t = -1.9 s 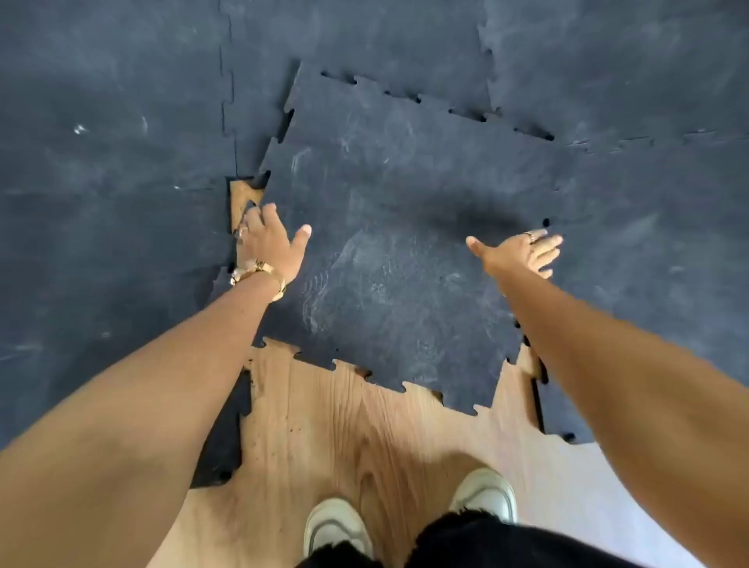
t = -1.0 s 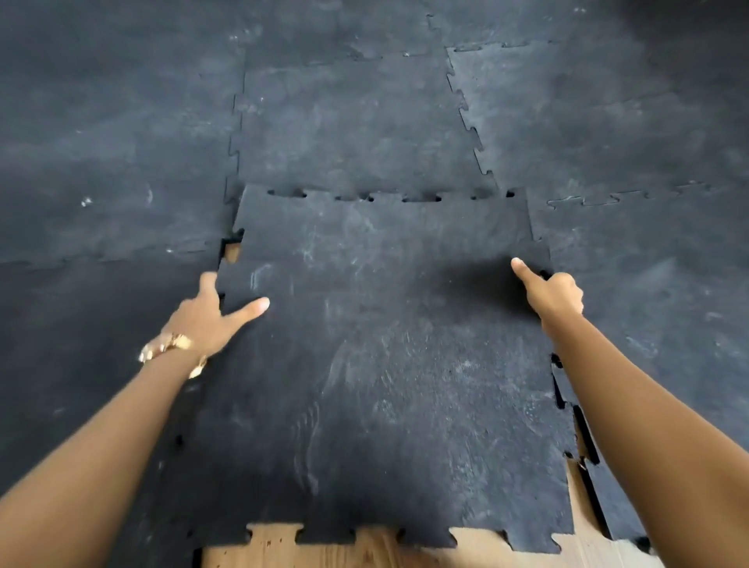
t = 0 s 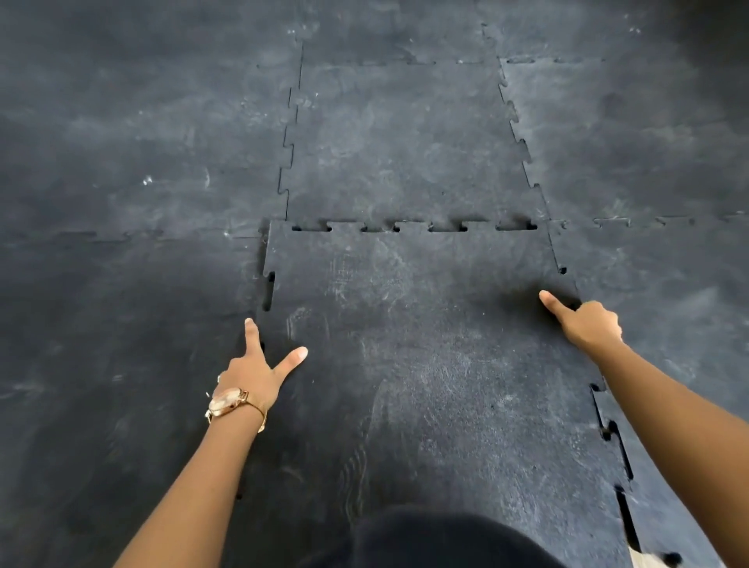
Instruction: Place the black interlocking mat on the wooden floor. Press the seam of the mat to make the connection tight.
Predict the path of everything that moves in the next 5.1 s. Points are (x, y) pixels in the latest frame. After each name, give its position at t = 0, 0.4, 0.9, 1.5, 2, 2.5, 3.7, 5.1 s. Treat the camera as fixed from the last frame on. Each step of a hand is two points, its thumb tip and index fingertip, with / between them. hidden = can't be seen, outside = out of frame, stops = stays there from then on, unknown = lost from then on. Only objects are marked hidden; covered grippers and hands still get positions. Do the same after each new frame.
black interlocking rubber mat tile: (421, 384) (418, 381) (411, 379) (407, 361) (417, 371) (426, 371) (432, 387) (441, 369)
left hand: (302, 347)/(243, 320) (327, 274)/(277, 212) (327, 276)/(283, 242) (320, 255)/(280, 221) (324, 259)/(311, 223) (453, 267)/(424, 220) (551, 301)/(518, 233) (564, 267)/(545, 227)
right hand: (542, 293)/(574, 330) (451, 267)/(492, 234) (365, 299)/(382, 234) (366, 294)/(378, 226) (494, 291)/(574, 254) (496, 293)/(549, 275) outside/(494, 473) (538, 354)/(581, 331)

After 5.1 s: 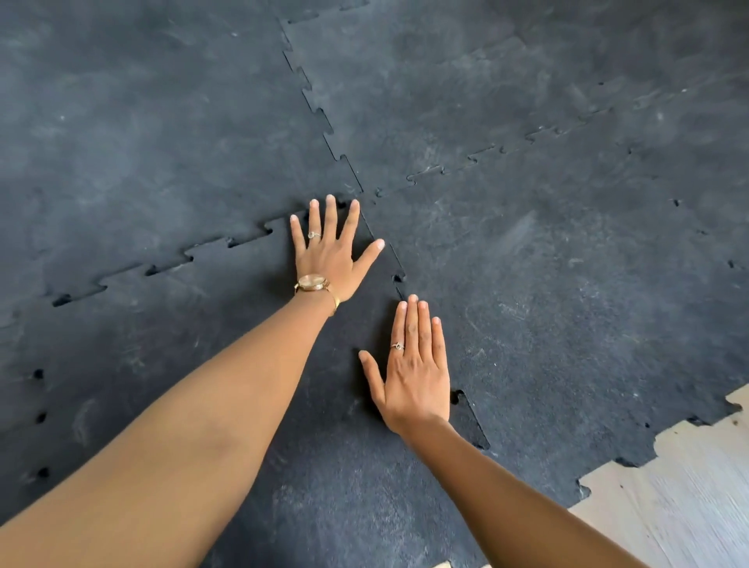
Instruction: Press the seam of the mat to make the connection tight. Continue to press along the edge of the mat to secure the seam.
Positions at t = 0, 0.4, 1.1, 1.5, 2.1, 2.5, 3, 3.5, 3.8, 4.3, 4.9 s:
black interlocking rubber mat tile: (269, 404) (274, 389) (256, 388) (257, 385) (261, 378) (265, 381) (275, 383) (275, 381) (270, 386) (258, 396) (262, 389)
left hand: (377, 241)/(351, 202) (369, 230)/(347, 197) (390, 273)/(364, 220) (391, 270)/(382, 237) (362, 255)/(348, 212) (355, 241)/(351, 202) (300, 256)/(279, 218) (297, 250)/(283, 222) (282, 249)/(283, 218) (189, 315)/(137, 271) (160, 298)/(141, 273)
right hand: (368, 348)/(408, 306) (368, 344)/(403, 303) (374, 317)/(399, 277) (372, 309)/(404, 273) (363, 310)/(390, 263) (357, 315)/(387, 266) (319, 241)/(331, 202) (310, 241)/(309, 207) (308, 240)/(303, 212) (217, 284)/(218, 238) (191, 283)/(204, 246)

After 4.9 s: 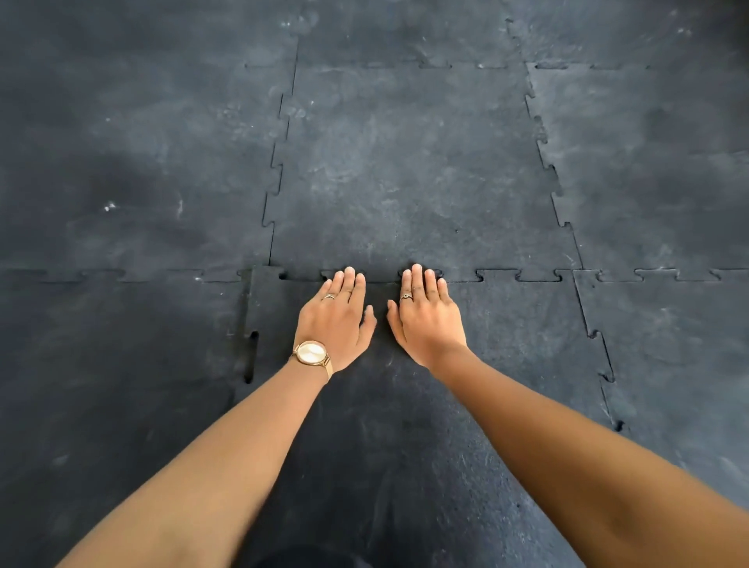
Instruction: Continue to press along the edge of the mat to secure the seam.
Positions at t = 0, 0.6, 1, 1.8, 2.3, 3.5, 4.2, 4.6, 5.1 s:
black interlocking rubber mat tile: (419, 427) (418, 436) (411, 443) (422, 438) (435, 454) stops
left hand: (366, 307)/(353, 276) (354, 306)/(357, 275) (302, 317)/(266, 279) (284, 310)/(271, 275) (279, 372)/(256, 331) (278, 459)/(248, 416) (283, 557)/(239, 508) (305, 559)/(241, 502) outside/(251, 556)
right hand: (394, 301)/(411, 268) (397, 299)/(413, 272) (320, 335)/(318, 288) (316, 384)/(314, 288) (315, 402)/(304, 314) (313, 484)/(271, 373) (330, 469)/(259, 425) (331, 549)/(257, 439) (335, 523)/(269, 451)

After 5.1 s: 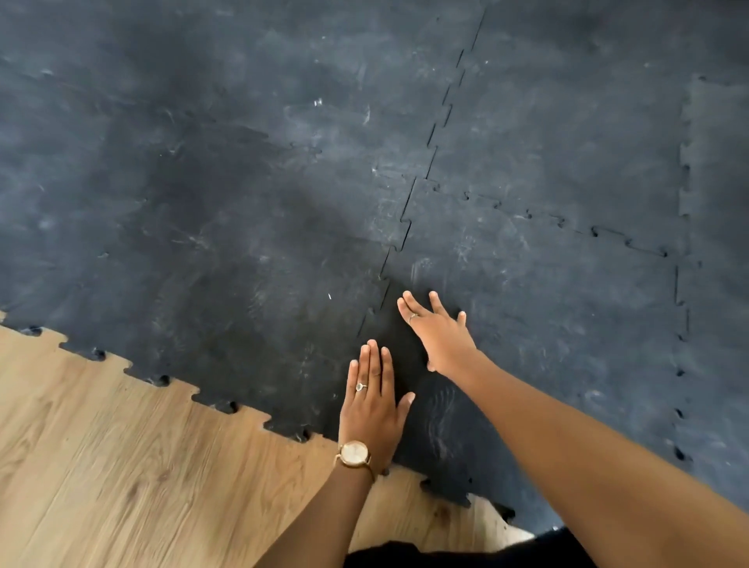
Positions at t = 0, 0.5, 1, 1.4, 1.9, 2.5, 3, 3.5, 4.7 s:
left hand: (408, 388)/(379, 355) (393, 436)/(372, 393) (385, 410)/(375, 390) (350, 400)/(374, 311) (397, 316)/(411, 236) (409, 295)/(433, 196) (522, 316)/(569, 236) (527, 320)/(577, 238) (548, 353)/(621, 299)
right hand: (437, 360)/(403, 297) (373, 365)/(404, 301) (386, 370)/(407, 302) (412, 424)/(448, 339) (455, 345)/(474, 285) (466, 323)/(496, 232) (579, 323)/(629, 250) (587, 320)/(633, 242) (552, 414)/(666, 392)

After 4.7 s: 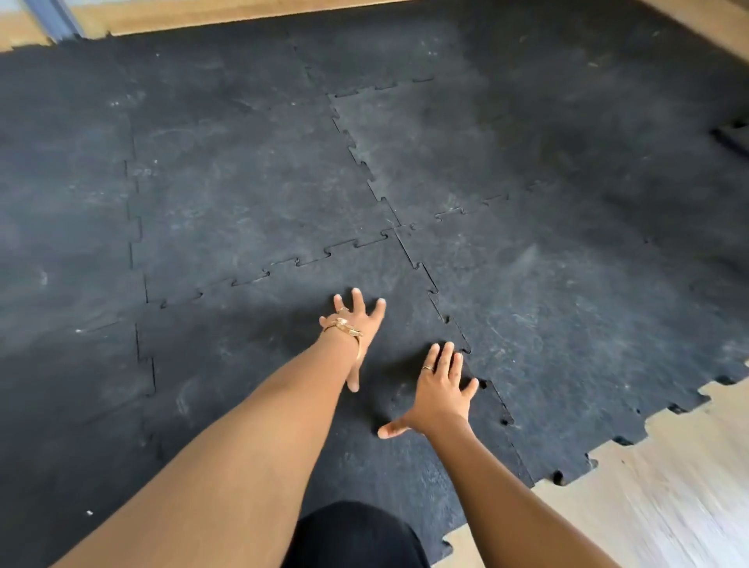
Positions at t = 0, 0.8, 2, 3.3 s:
left hand: (346, 386)/(371, 297) (401, 442)/(447, 348) (434, 374)/(465, 338) (371, 463)/(402, 350)
right hand: (381, 436)/(443, 345) (412, 484)/(487, 403) (445, 454)/(489, 384) (403, 483)/(472, 392)

